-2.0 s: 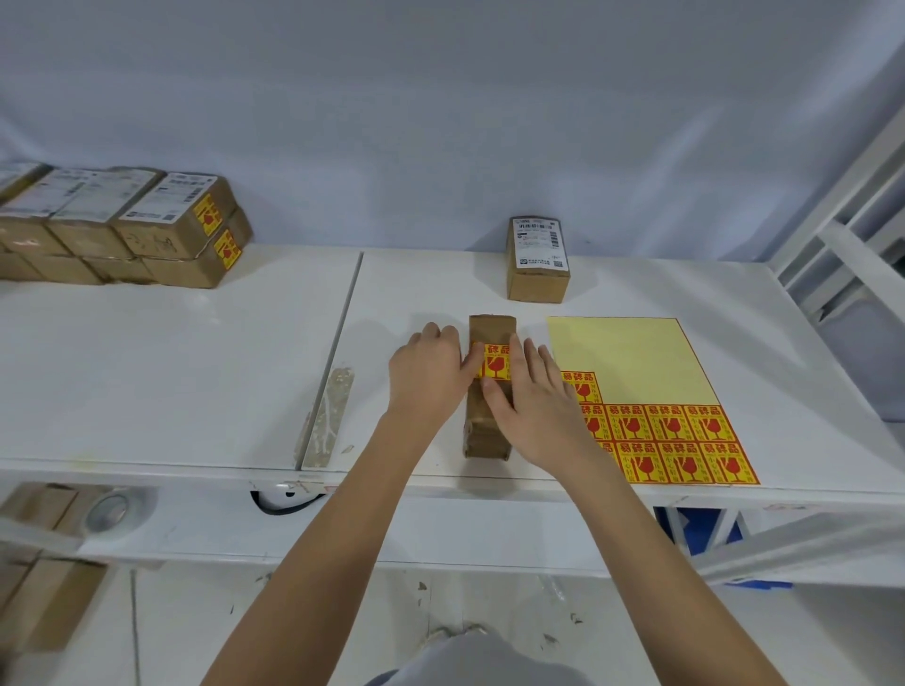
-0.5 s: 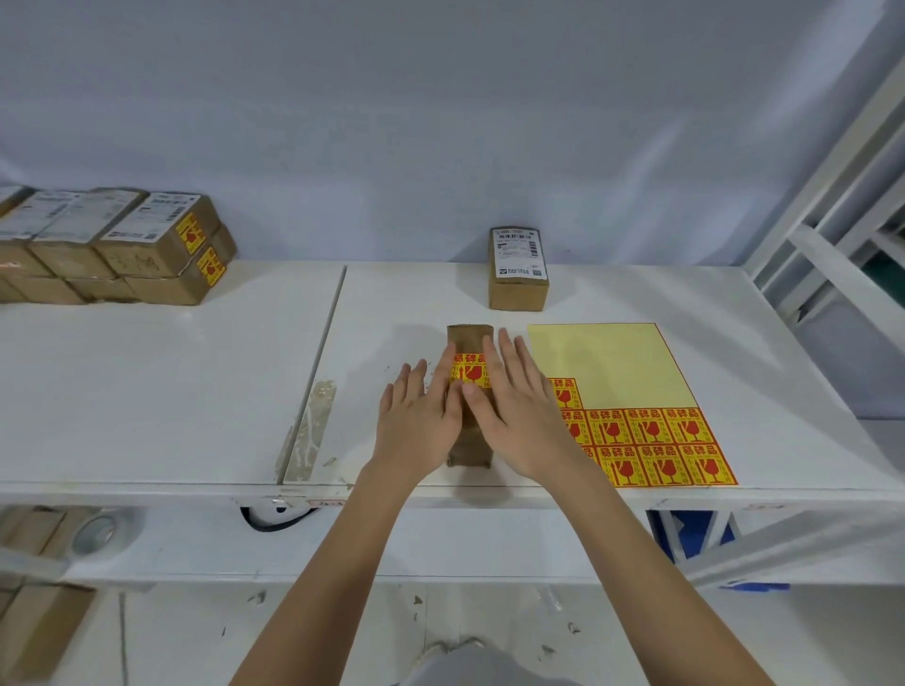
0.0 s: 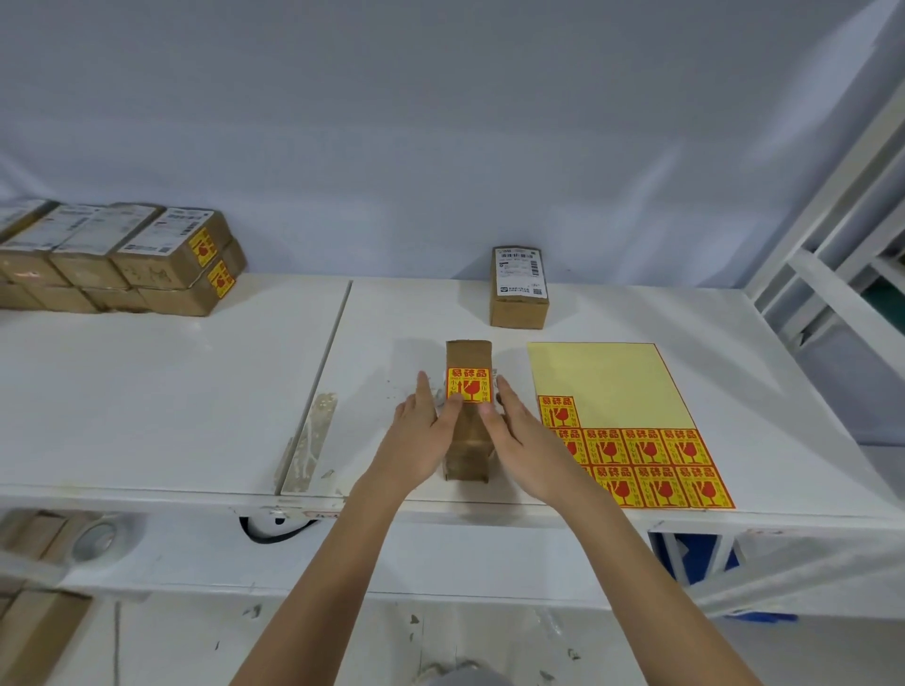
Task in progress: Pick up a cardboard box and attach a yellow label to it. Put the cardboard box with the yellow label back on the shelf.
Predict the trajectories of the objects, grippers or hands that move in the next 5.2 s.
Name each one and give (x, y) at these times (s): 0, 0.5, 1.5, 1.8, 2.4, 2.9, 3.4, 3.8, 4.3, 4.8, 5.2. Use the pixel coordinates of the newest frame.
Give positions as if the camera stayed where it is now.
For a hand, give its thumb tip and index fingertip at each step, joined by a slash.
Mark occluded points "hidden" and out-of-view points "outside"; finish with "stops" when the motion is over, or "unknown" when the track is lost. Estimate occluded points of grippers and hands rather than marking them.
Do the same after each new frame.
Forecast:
small cardboard box with yellow fragile label: (468, 409) (470, 383) (431, 301) (387, 305) (277, 318) (252, 314) (237, 311) (237, 289) (244, 275) stops
small cardboard box with handwritten numbers: (519, 287) (519, 287) (518, 285) (517, 286) (364, 280) (326, 288) (332, 291) (343, 291) (341, 293) (355, 293) (427, 349)
left hand: (460, 391)/(431, 371) (474, 368)/(440, 368) (457, 291)/(405, 271) (411, 296)/(356, 276) (294, 314)/(232, 289) (260, 309)/(211, 283) (242, 353)/(246, 330) (242, 312)/(244, 292) (250, 291)/(247, 272) (324, 289)/(324, 265) (411, 348)/(421, 328)
right hand: (479, 401)/(487, 370) (488, 375)/(476, 352) (494, 281)/(534, 264) (485, 289)/(531, 262) (326, 292)/(363, 249) (285, 296)/(327, 258) (291, 301)/(335, 264) (300, 296)/(347, 261) (300, 297)/(346, 266) (324, 304)/(366, 274) (390, 360)/(444, 331)

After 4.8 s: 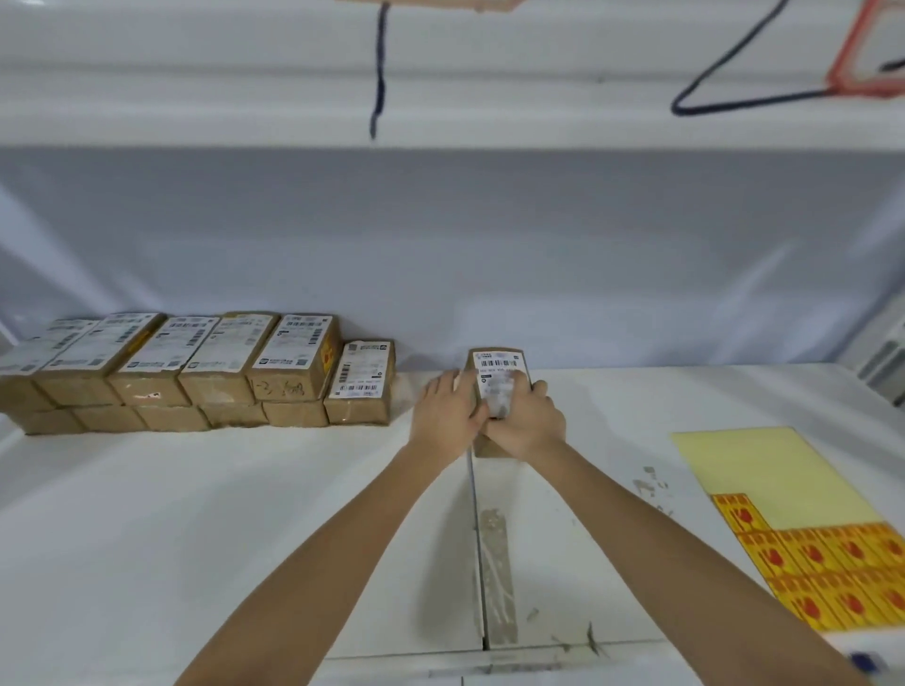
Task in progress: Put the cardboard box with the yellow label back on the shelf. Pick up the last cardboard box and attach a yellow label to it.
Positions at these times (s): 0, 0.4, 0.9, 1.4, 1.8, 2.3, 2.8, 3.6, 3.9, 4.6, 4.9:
small cardboard box with handwritten numbers: (499, 396) (598, 456) (691, 499) (685, 502) (687, 508) (698, 511) stops
left hand: (485, 397)/(471, 370) (601, 460)/(596, 435) (683, 496)/(668, 481) (662, 498)/(667, 516) (714, 502)/(670, 460) (766, 531)/(701, 457) (828, 613)/(801, 550) (811, 561)/(779, 546) (803, 558)/(783, 551) stops
right hand: (479, 412)/(512, 376) (588, 476)/(620, 436) (715, 515)/(728, 475) (742, 535)/(712, 505) (759, 555)/(717, 501) (783, 551)/(745, 507) (822, 580)/(808, 553) (783, 510)/(748, 483) (745, 507)/(710, 485) (743, 507)/(727, 497) (743, 507)/(723, 496)

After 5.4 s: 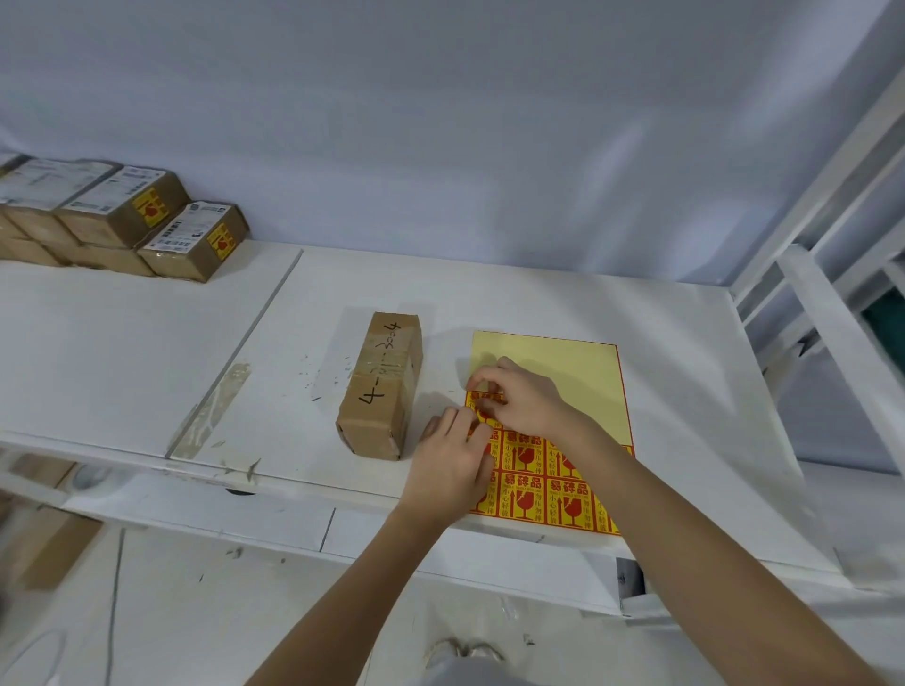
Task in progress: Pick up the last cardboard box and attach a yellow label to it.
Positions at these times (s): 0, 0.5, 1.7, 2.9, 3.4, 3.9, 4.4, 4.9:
yellow and red fragile sticker: (485, 403) (485, 403) (489, 401) (522, 401) (523, 407) (499, 389) (403, 341) (384, 342)
left hand: (484, 443)/(483, 439) (485, 443)/(483, 439) (486, 443)/(483, 440) (484, 467)/(486, 457) (513, 392)/(508, 395) (476, 372)/(482, 385) (377, 329)/(385, 336) (368, 329)/(350, 326)
right hand: (476, 397)/(464, 385) (478, 398)/(463, 385) (473, 400)/(474, 394) (531, 400)/(530, 373) (526, 397)/(523, 353) (518, 397)/(515, 399) (425, 346)/(422, 349) (396, 343)/(401, 334)

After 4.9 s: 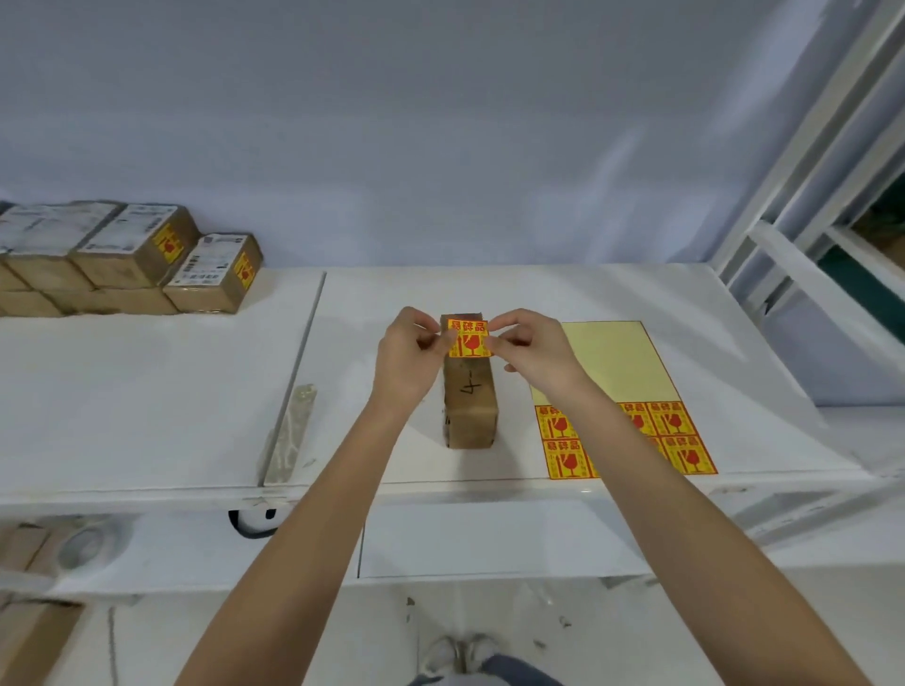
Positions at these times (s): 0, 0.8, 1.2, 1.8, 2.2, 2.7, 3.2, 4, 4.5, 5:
yellow and red fragile sticker: (468, 338) (468, 358) stops
left hand: (452, 328)/(435, 327) (452, 348)/(444, 347) (454, 350)/(447, 347) (453, 352)/(449, 348) (452, 353)/(451, 349) (451, 345)/(449, 332) (454, 364)/(444, 325) (451, 362)/(450, 323) (465, 370)/(456, 331) (466, 364)/(467, 355)
right hand: (484, 336)/(487, 327) (485, 356)/(503, 356) (484, 359)/(500, 357) (478, 360)/(488, 354) (470, 366)/(472, 329) (471, 372)/(483, 330) (469, 373)/(479, 334) (465, 379)/(472, 335) (467, 382)/(480, 336) (489, 378)/(476, 360)

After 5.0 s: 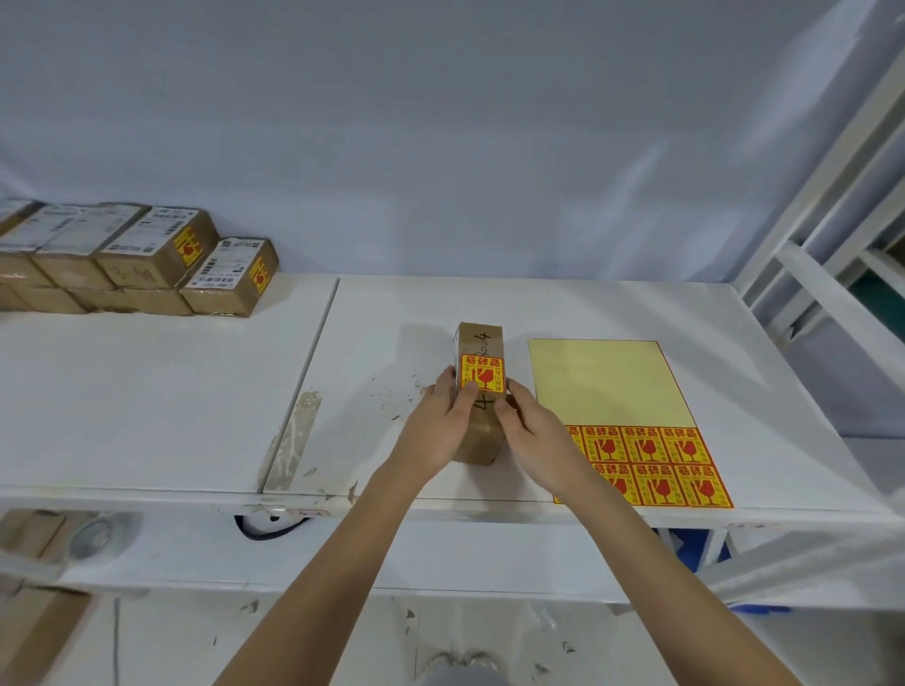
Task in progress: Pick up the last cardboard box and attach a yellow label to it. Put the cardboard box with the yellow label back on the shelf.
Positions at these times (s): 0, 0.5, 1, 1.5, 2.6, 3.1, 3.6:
small cardboard box with handwritten numbers: (479, 395) (429, 373) (321, 331) (213, 259) (180, 249) (180, 237) (177, 239)
yellow and red fragile sticker: (482, 373) (444, 351) (346, 316) hidden hidden hidden hidden
left hand: (473, 380)/(475, 370) (440, 358)/(406, 331) (353, 316)/(316, 295) (247, 270)/(213, 237) (172, 280)/(198, 252) (182, 271)/(201, 231) (192, 286)/(195, 230)
right hand: (496, 396)/(484, 376) (455, 370)/(444, 365) (373, 337)/(386, 352) (262, 288)/(287, 285) (231, 312)/(241, 261) (215, 288)/(217, 253) (180, 299)/(194, 279)

